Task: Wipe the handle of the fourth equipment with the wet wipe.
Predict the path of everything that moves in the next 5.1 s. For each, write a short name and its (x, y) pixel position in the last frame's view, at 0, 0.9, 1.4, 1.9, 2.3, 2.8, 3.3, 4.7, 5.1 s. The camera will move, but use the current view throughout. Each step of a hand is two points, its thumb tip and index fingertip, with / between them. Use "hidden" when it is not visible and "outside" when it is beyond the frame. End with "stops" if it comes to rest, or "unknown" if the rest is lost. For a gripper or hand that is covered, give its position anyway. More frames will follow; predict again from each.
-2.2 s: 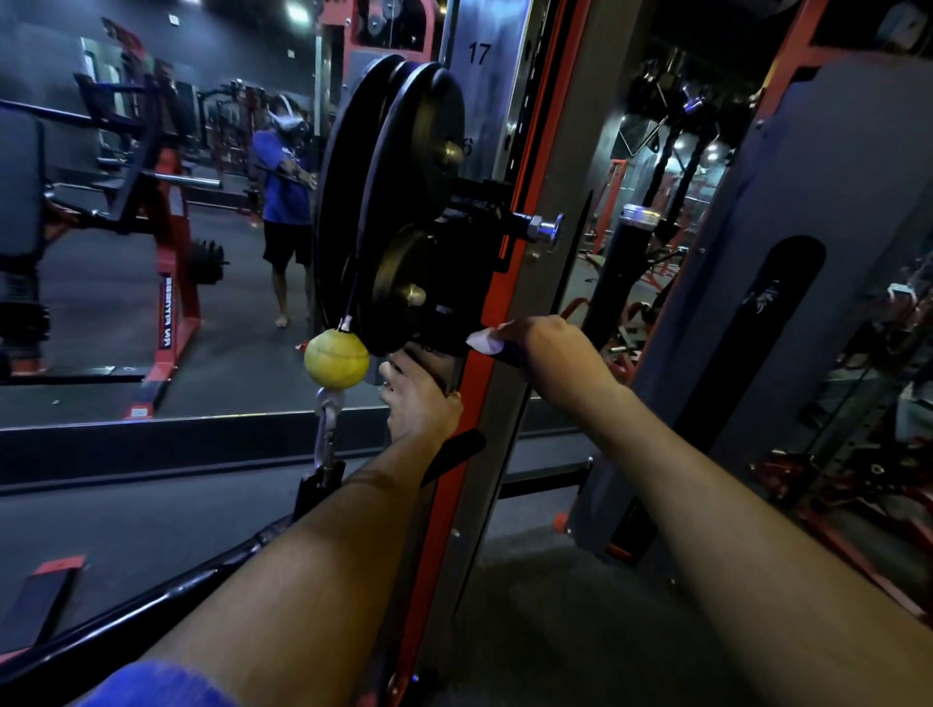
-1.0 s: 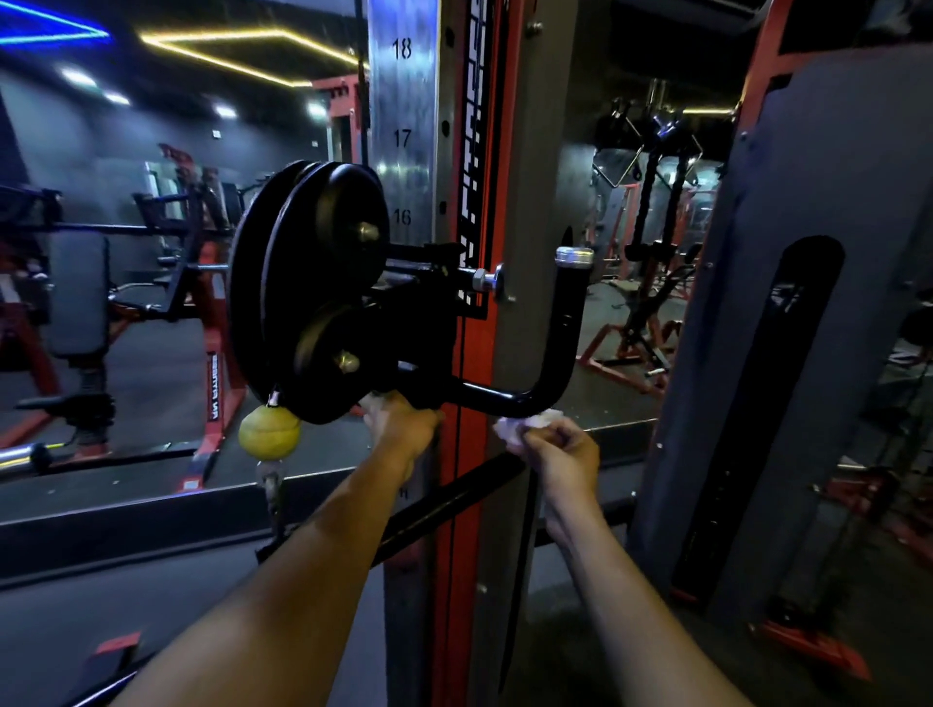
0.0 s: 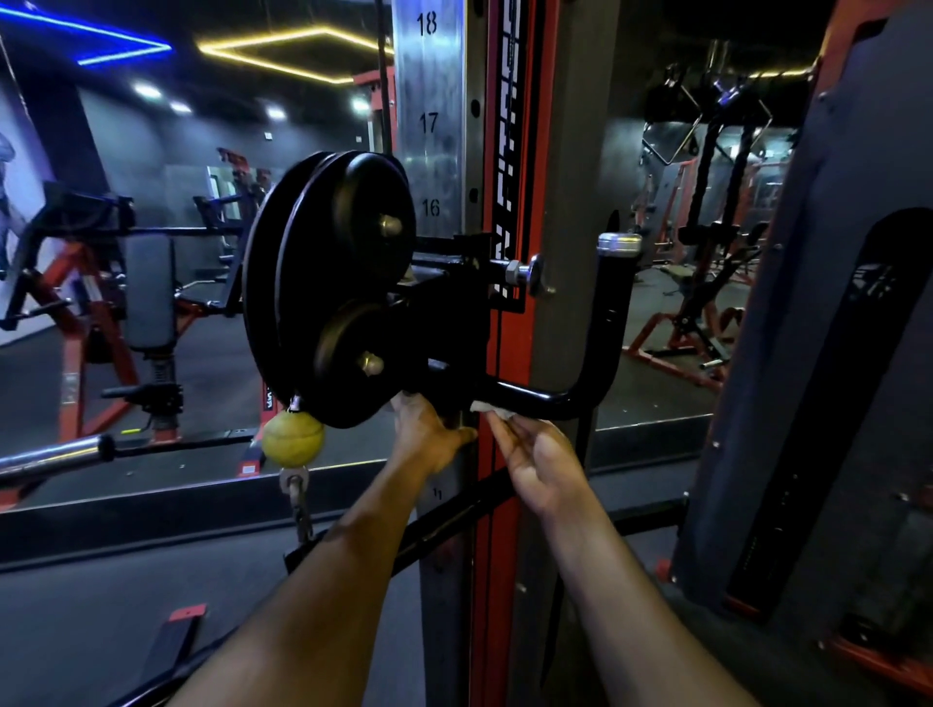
white wet wipe: (493, 411) (623, 359) (606, 248) (650, 260) (593, 264) (674, 386) (763, 521) outside outside
left hand: (470, 434)/(434, 390) (488, 425)/(486, 406) (510, 324)/(504, 243) (492, 339)/(506, 256) (485, 337)/(504, 253) (495, 395)/(505, 300) (641, 476)/(681, 425) outside outside
right hand: (505, 415)/(494, 404) (628, 357)/(626, 348) (629, 234)/(605, 231) (655, 264)/(647, 254) (589, 331)/(584, 335) (554, 417)/(543, 424) (792, 496)/(747, 474) outside outside

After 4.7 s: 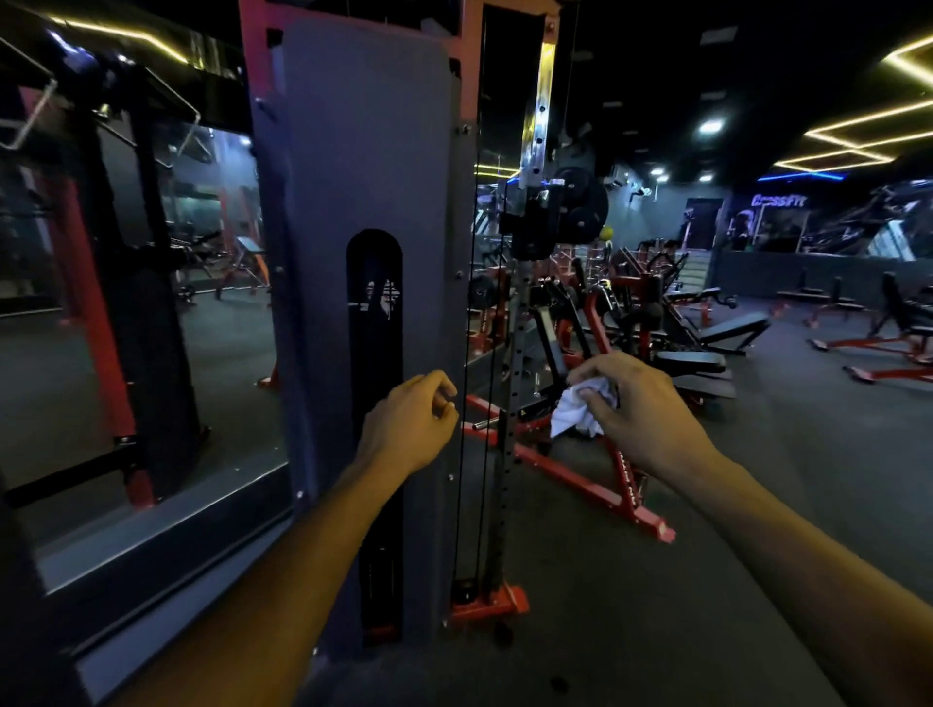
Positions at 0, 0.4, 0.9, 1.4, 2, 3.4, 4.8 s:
white wet wipe: (579, 410) (590, 350) (574, 271) (546, 222) (551, 204) (565, 205) (563, 220)
left hand: (454, 400)/(457, 393) (499, 342)/(502, 337) (512, 292)/(512, 279) (513, 245)/(519, 216) (544, 218)/(545, 192) stops
right hand: (582, 391)/(574, 385) (595, 331)/(590, 327) (588, 278)/(583, 268) (560, 225)/(554, 217) (561, 210)/(554, 201) (566, 196)/(564, 192) (565, 215)/(562, 211)

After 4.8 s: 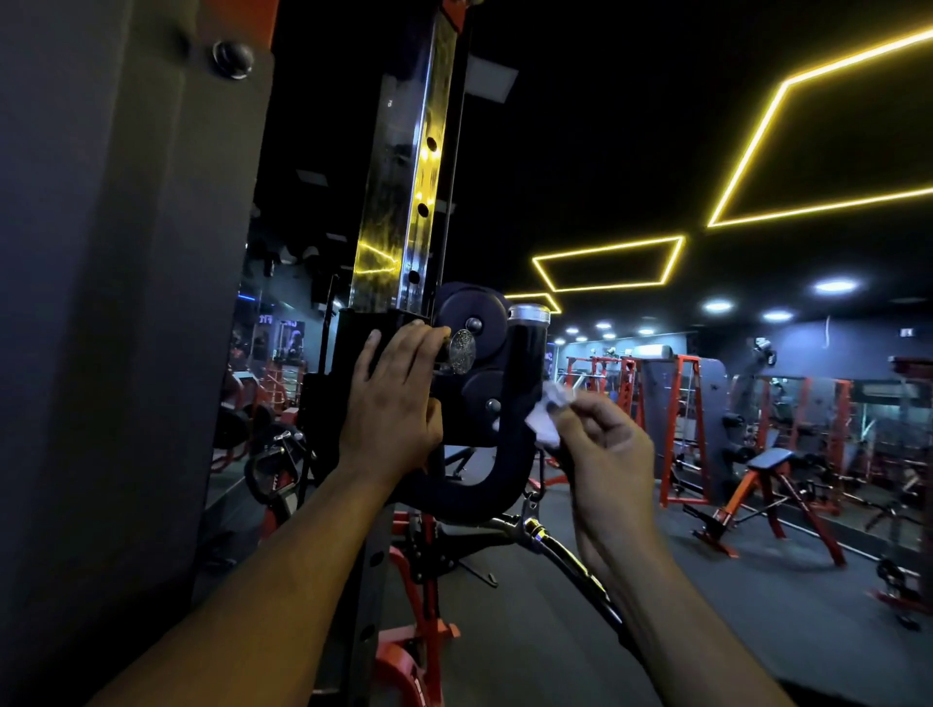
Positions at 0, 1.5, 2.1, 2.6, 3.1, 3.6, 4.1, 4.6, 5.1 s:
white wet wipe: (547, 415) (528, 494) (427, 465) (476, 532) (524, 513) (506, 359) (522, 360) (507, 393) (470, 498)
left hand: (421, 397)/(434, 325) (385, 418)/(417, 343) (336, 506)/(347, 500) (322, 508)/(356, 528) (346, 493)/(349, 484) (394, 517)/(332, 485) (392, 517)/(332, 485) (397, 519)/(323, 478) (396, 520)/(325, 471)
right hand: (550, 403)/(545, 391) (512, 494)/(504, 468) (422, 506)/(424, 474) (477, 523)/(471, 506) (528, 499)/(517, 490) (511, 430)/(493, 400) (542, 408)/(519, 380) (517, 448)/(503, 422) (484, 507)/(481, 495)

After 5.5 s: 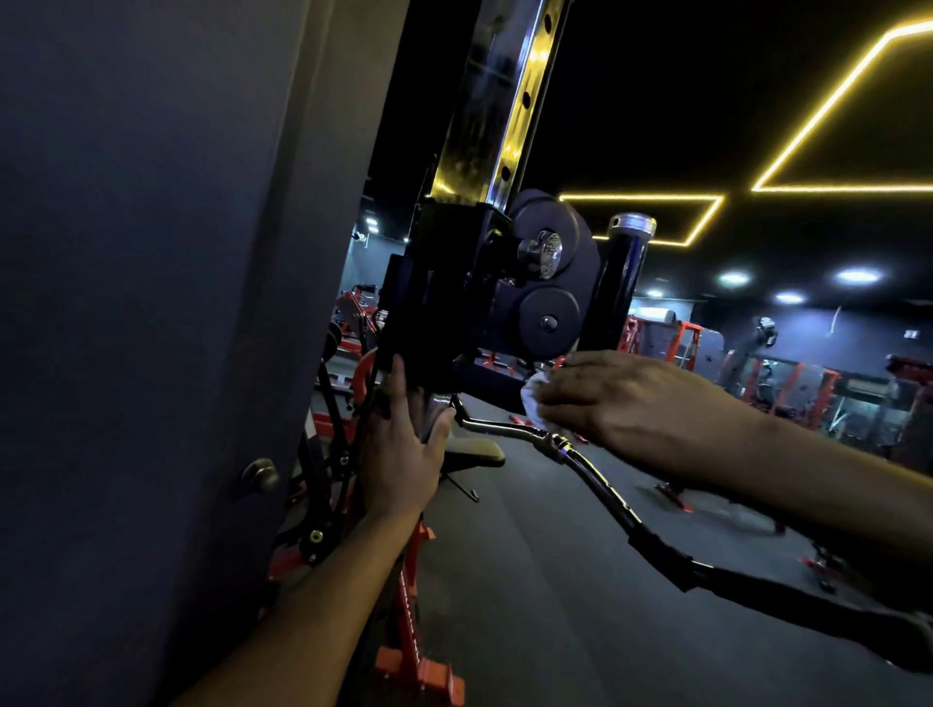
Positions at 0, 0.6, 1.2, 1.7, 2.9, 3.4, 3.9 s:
white wet wipe: (535, 398) (451, 364) (506, 392) hidden (476, 377) (550, 453) (475, 402)
left hand: (451, 406)/(391, 355) (449, 408)/(390, 354) (448, 410)/(388, 355) (449, 417)/(388, 359) (429, 414)/(392, 366) (407, 410)/(390, 366) (409, 411)/(390, 367)
right hand: (565, 415)/(550, 408) (484, 362)/(468, 354) (534, 393)/(494, 399) (462, 380)/(450, 377) (495, 378)/(497, 356) (566, 451)/(561, 436) (483, 413)/(478, 397)

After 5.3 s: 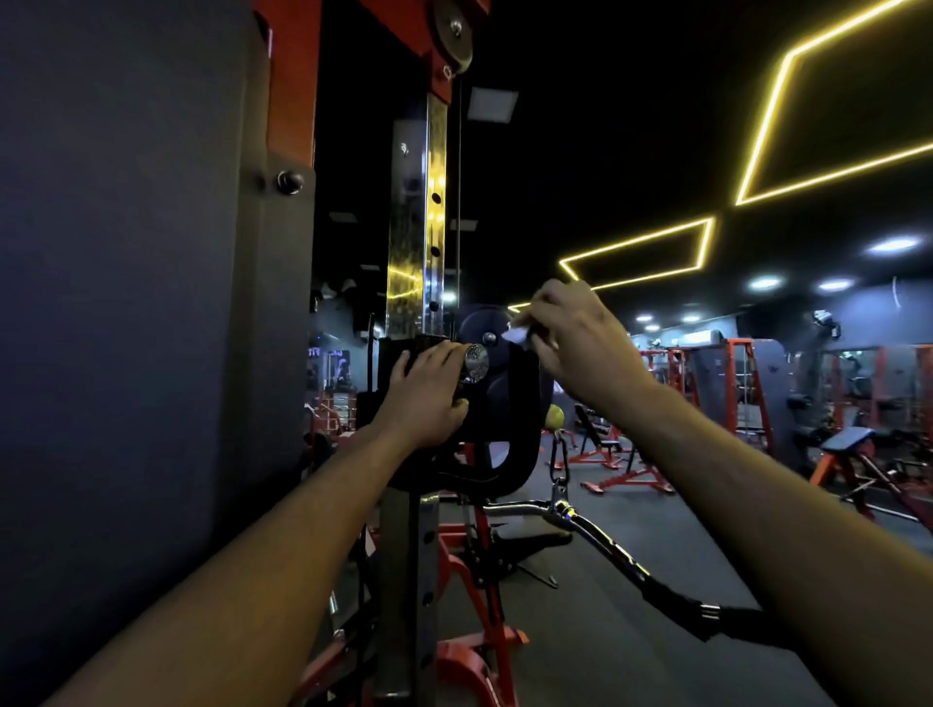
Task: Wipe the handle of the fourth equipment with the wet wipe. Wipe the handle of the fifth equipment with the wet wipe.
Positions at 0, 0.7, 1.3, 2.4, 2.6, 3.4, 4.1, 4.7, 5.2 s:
white wet wipe: (518, 337) (541, 338) (723, 627) outside outside outside (816, 669) (717, 597) (683, 698)
chrome lat pulldown bar with black grips: (561, 512) (561, 512) (561, 512) (561, 512) (561, 512) (561, 512) (561, 512) (561, 517) (527, 537)
left hand: (462, 394)/(462, 338) (458, 411)/(459, 340) (511, 531)/(515, 475) outside outside outside (803, 611)/(772, 581) (753, 670)/(731, 660) outside
right hand: (530, 337)/(522, 323) (548, 324)/(544, 332) (736, 602)/(716, 609) outside outside outside (815, 668)/(805, 647) (719, 602)/(712, 581) (683, 694)/(680, 690)

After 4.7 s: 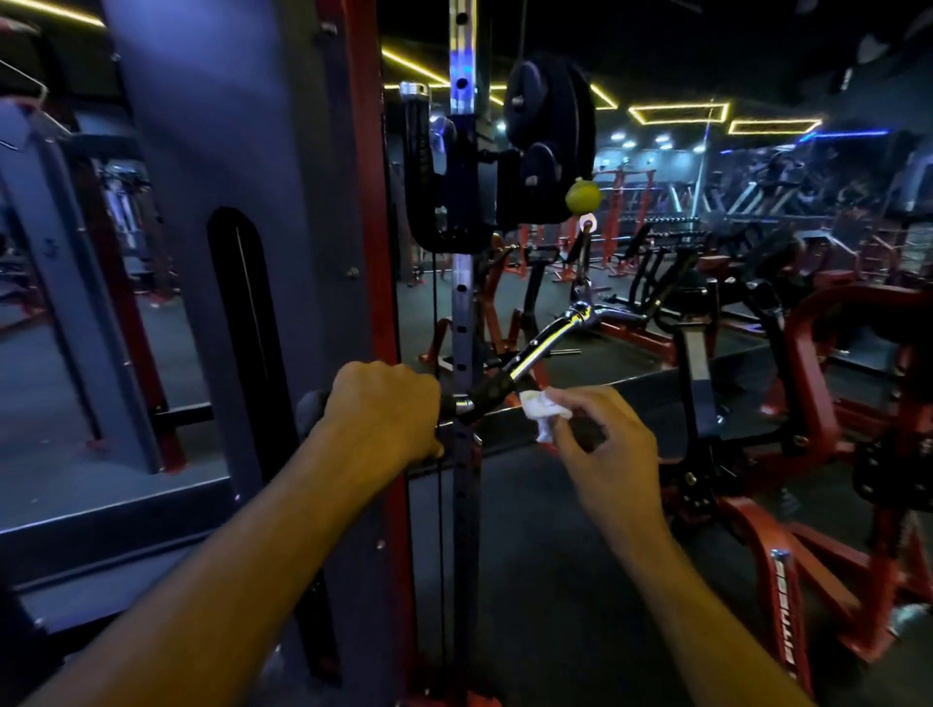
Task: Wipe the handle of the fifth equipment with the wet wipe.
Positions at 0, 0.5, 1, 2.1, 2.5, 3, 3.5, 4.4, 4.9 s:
white wet wipe: (542, 411) (442, 427) (451, 421) (449, 469) (477, 461) (445, 459) (470, 460) (501, 464) (502, 461)
chrome lat pulldown bar with black grips: (579, 316) (536, 320) (509, 319) (518, 312) (512, 314) (503, 311) (501, 310) (510, 310) (532, 312)
left hand: (448, 431)/(420, 399) (385, 464)/(384, 455) (386, 486)/(383, 479) (428, 528)/(415, 505) (426, 539)/(420, 496) (414, 513)/(413, 529) (433, 525)/(429, 540) (434, 548)/(444, 521) (515, 558)/(499, 510)
right hand: (552, 421)/(550, 395) (459, 435)/(442, 421) (468, 429)/(452, 414) (472, 460)/(454, 453) (477, 463)/(464, 455) (457, 466)/(438, 445) (489, 463)/(476, 444) (505, 466)/(499, 454) (516, 463)/(499, 453)

